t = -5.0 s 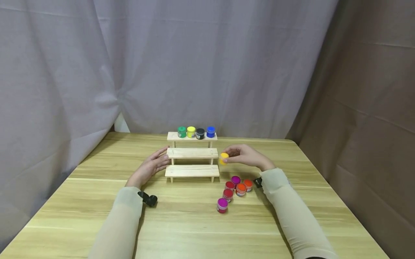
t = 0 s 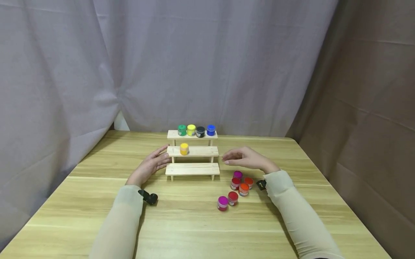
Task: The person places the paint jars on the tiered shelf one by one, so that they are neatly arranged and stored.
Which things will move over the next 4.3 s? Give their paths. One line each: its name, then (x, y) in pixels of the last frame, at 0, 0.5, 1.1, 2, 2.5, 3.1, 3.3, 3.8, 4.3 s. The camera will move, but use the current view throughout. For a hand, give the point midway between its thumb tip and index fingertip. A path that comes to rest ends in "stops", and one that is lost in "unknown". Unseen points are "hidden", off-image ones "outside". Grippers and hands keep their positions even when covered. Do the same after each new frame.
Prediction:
purple paint jar: (238, 176) (238, 176) (236, 176) (235, 174) (235, 173) (234, 172) (234, 172) (230, 164) (220, 160)
right hand: (231, 160) (244, 175) (243, 175) (241, 174) (241, 172) (240, 172) (240, 171) (236, 164) (226, 160)

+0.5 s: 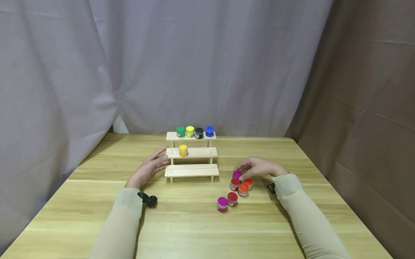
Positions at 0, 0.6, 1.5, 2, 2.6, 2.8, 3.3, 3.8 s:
purple paint jar: (237, 176) (235, 176) (234, 175) (234, 173) (233, 173) (233, 172) (229, 165) (219, 161)
right hand: (243, 175) (242, 176) (240, 175) (240, 173) (239, 173) (239, 171) (235, 164) (225, 161)

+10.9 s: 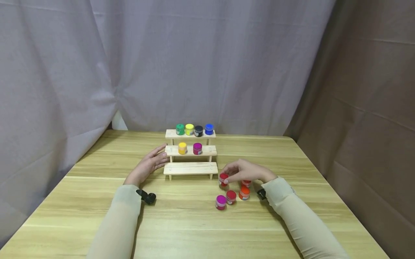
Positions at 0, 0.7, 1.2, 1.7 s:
red paint jar: (223, 179) (224, 162) (218, 150) (209, 148)
orange paint jar: (246, 183) (246, 183) (243, 181) (234, 183)
right hand: (230, 178) (231, 161) (225, 149) (215, 147)

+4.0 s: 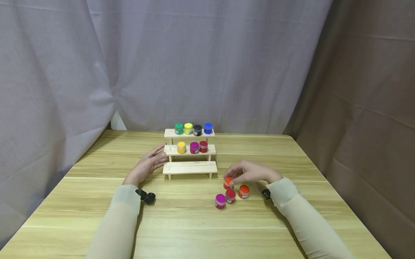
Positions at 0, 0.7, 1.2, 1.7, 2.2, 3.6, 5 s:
orange paint jar: (228, 183) (228, 182) (229, 181) (229, 177) (228, 172) (217, 162) (215, 164)
right hand: (234, 180) (234, 182) (235, 181) (234, 176) (233, 172) (223, 163) (221, 164)

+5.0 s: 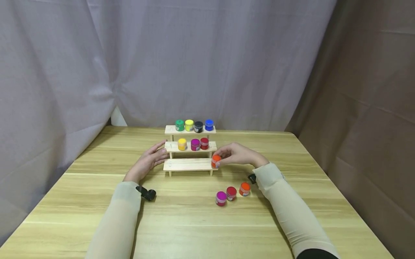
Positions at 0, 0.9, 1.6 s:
orange paint jar: (216, 161) (215, 153) (213, 144)
right hand: (222, 161) (221, 154) (222, 141)

